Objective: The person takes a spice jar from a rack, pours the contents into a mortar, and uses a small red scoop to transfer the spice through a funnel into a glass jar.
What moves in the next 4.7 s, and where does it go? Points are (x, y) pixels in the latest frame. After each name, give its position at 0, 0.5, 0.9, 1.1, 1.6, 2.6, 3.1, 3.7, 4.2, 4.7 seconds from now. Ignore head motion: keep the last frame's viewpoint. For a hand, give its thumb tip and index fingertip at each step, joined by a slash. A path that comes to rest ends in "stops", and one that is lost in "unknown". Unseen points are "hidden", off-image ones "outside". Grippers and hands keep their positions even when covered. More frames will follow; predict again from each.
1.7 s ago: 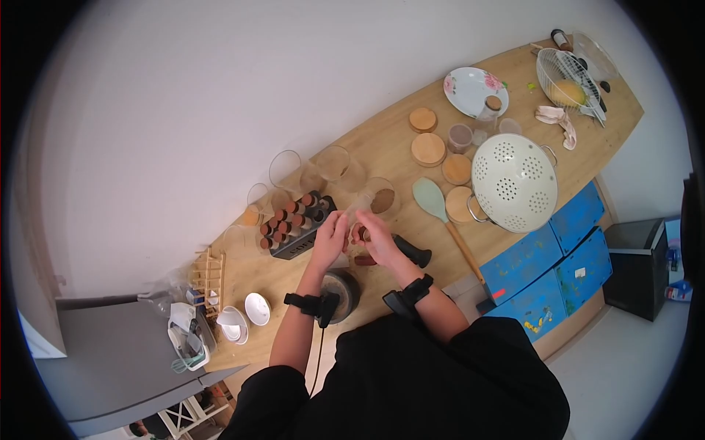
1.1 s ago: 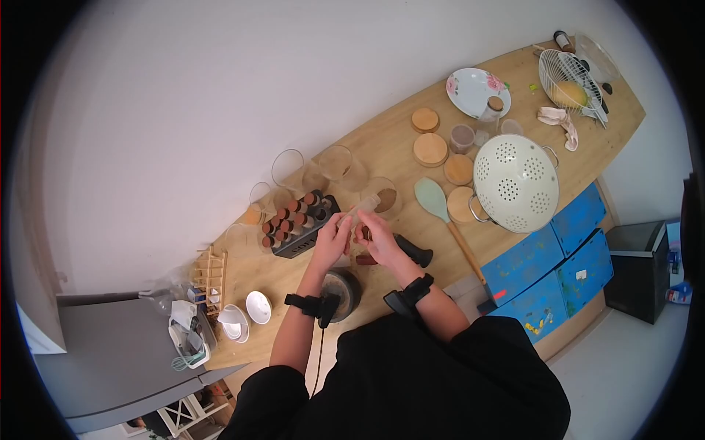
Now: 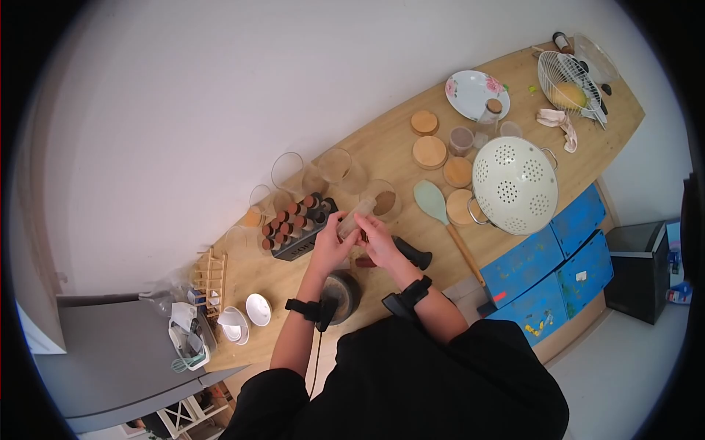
clear glass spice tube: (357, 216) (354, 214) (359, 214) (356, 216) (356, 214) (356, 215) (349, 213) (340, 221) (323, 265) (296, 314)
brown tube cap: (363, 235) (365, 236) (365, 231) (366, 231) (366, 234) (365, 236) (365, 235) (364, 239) (302, 265) (298, 308)
left hand: (352, 224)/(348, 215) (344, 214)/(349, 227) (354, 222)/(350, 206) (352, 228)/(349, 216) (350, 228)/(353, 210) (346, 217)/(349, 220) (350, 219)/(341, 211) (323, 221)/(342, 229) (299, 263)/(316, 281) (268, 315)/(283, 328)
right hand: (358, 215)/(353, 221) (361, 213)/(357, 222) (364, 209)/(361, 222) (366, 207)/(362, 221) (366, 208)/(360, 223) (361, 214)/(355, 219) (363, 212)/(356, 221) (360, 222)/(345, 224) (295, 277)/(282, 250) (281, 308)/(280, 298)

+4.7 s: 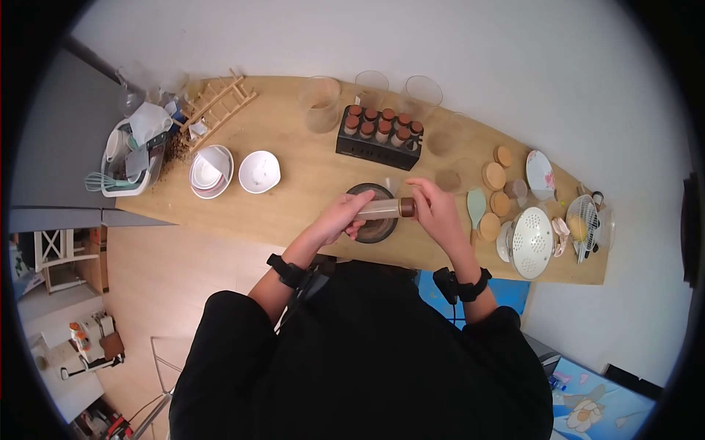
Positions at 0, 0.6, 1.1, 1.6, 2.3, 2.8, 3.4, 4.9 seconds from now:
clear glass spice tube: (380, 209) (373, 218) (377, 212) (420, 140) (412, 147) stops
brown tube cap: (407, 207) (395, 221) (403, 214) (433, 137) (415, 142) stops
wide glass jar of brown spice: (319, 106) (319, 106) (319, 106) (319, 106) (319, 106) (323, 103) (313, 143) (358, 184)
small red scoop: (417, 211) (417, 211) (417, 211) (417, 211) (417, 211) (417, 217) (426, 225) (374, 186)
left hand: (370, 190)/(370, 215) (363, 201)/(359, 222) (370, 200)/(366, 206) (303, 218)/(299, 203) (286, 184)/(286, 180) (330, 115)/(310, 79) (316, 163)/(295, 154) (363, 209)/(354, 199)
right hand: (410, 196)/(409, 185) (393, 217)/(392, 216) (402, 207)/(396, 205) (427, 139)/(437, 127) (428, 207)/(434, 202) (431, 240)/(431, 237) (445, 236)/(445, 232) (406, 191)/(398, 186)

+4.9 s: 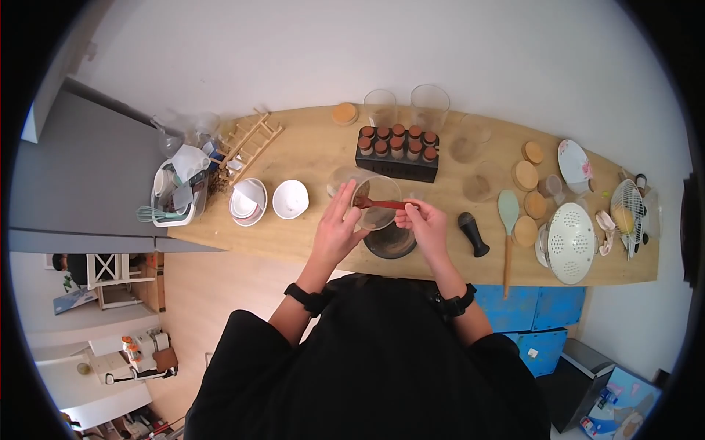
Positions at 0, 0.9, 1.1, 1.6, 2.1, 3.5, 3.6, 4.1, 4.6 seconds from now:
wide glass jar of brown spice: (372, 202) (363, 200) (370, 202) (382, 202) (374, 193) (316, 142) (322, 137) (331, 129) (331, 129)
small red scoop: (383, 203) (388, 201) (385, 191) (386, 201) (390, 199) (448, 220) (448, 223) (433, 215) (433, 215)
left hand: (369, 227)/(355, 218) (358, 224)/(345, 214) (364, 227)/(353, 214) (367, 225)/(362, 212) (364, 218)/(359, 205) (323, 145)/(302, 145) (328, 142)/(308, 142) (330, 137)/(313, 130) (332, 244)/(328, 233)
right hand: (409, 204)/(402, 201) (418, 201)/(410, 199) (394, 197)/(395, 190) (391, 202)/(387, 198) (416, 203)/(409, 201) (471, 250)/(469, 244) (466, 249)/(465, 244) (457, 253)/(464, 253) (475, 245)/(485, 236)

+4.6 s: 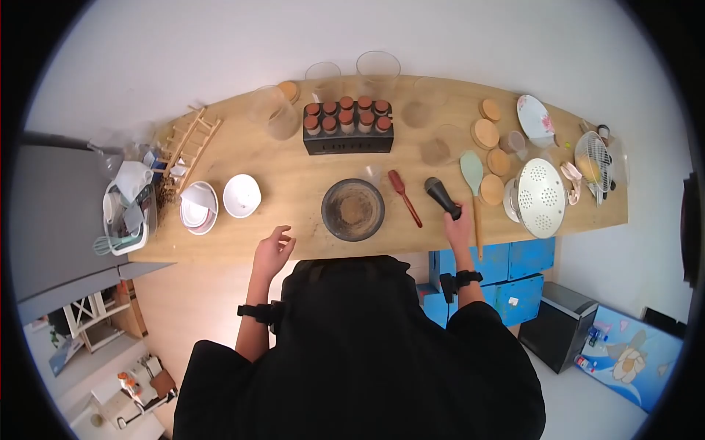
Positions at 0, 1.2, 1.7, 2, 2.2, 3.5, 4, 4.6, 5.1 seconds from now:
black pestle: (442, 197) (342, 216) (341, 217) (355, 214) (364, 209) (387, 205) (433, 196) (421, 199) (421, 199)
clear glass spice tube: (313, 130) (313, 130) (313, 130) (313, 130) (313, 130) (313, 130) (303, 121) (328, 207) (327, 234)
brown tube cap: (312, 122) (312, 122) (312, 122) (312, 122) (312, 122) (312, 122) (272, 110) (341, 200) (362, 220)
left hand: (294, 239)/(288, 226) (276, 236)/(271, 239) (279, 246)/(278, 246) (282, 246)/(281, 245) (283, 247)/(281, 245) (294, 171)/(287, 157) (282, 113)/(279, 109) (330, 220)/(324, 202) (322, 246)/(324, 242)
right hand: (444, 212)/(453, 202) (340, 219)/(344, 205) (339, 220)/(343, 206) (352, 211)/(368, 198) (367, 200)/(385, 196) (405, 197)/(403, 206) (450, 200)/(443, 206) (334, 191)/(339, 202) (319, 225)/(316, 215)

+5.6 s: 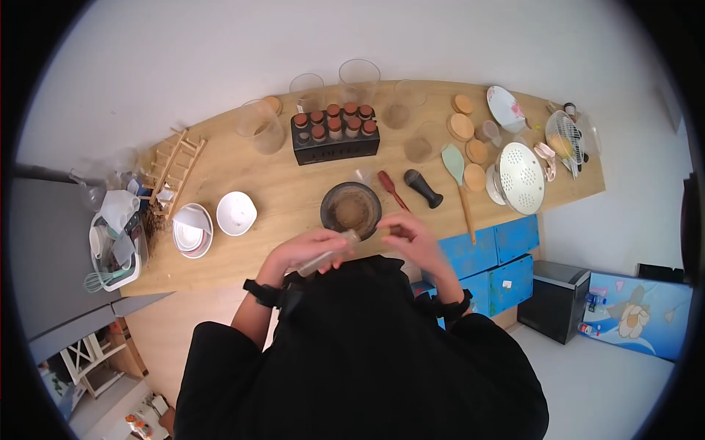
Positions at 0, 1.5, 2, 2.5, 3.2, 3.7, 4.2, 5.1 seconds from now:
small red scoop: (392, 189) (377, 170) (387, 185) (366, 202) (376, 208) (377, 207) (370, 214) (360, 219)
clear glass spice tube: (328, 253) (313, 229) (321, 203) (306, 225) (287, 239) (297, 246) (300, 239) (309, 220)
brown tube cap: (400, 231) (385, 207) stops
translucent plastic funnel: (362, 176) (362, 175) (350, 191) (331, 217) (303, 228) (311, 239) (311, 233) (321, 210)
left hand: (345, 244)/(349, 253) (325, 233)/(323, 229) (337, 208)/(333, 199) (325, 236)/(323, 207) (297, 238)/(296, 231) (312, 248)/(304, 238) (312, 243)/(302, 230) (302, 223)/(319, 212)
right hand: (382, 239)/(382, 226) (367, 170)/(376, 172) (365, 179)/(371, 189) (338, 201)/(344, 199) (381, 209)/(381, 204) (383, 210)/(388, 205) (388, 204)/(387, 207) (383, 233)/(379, 221)

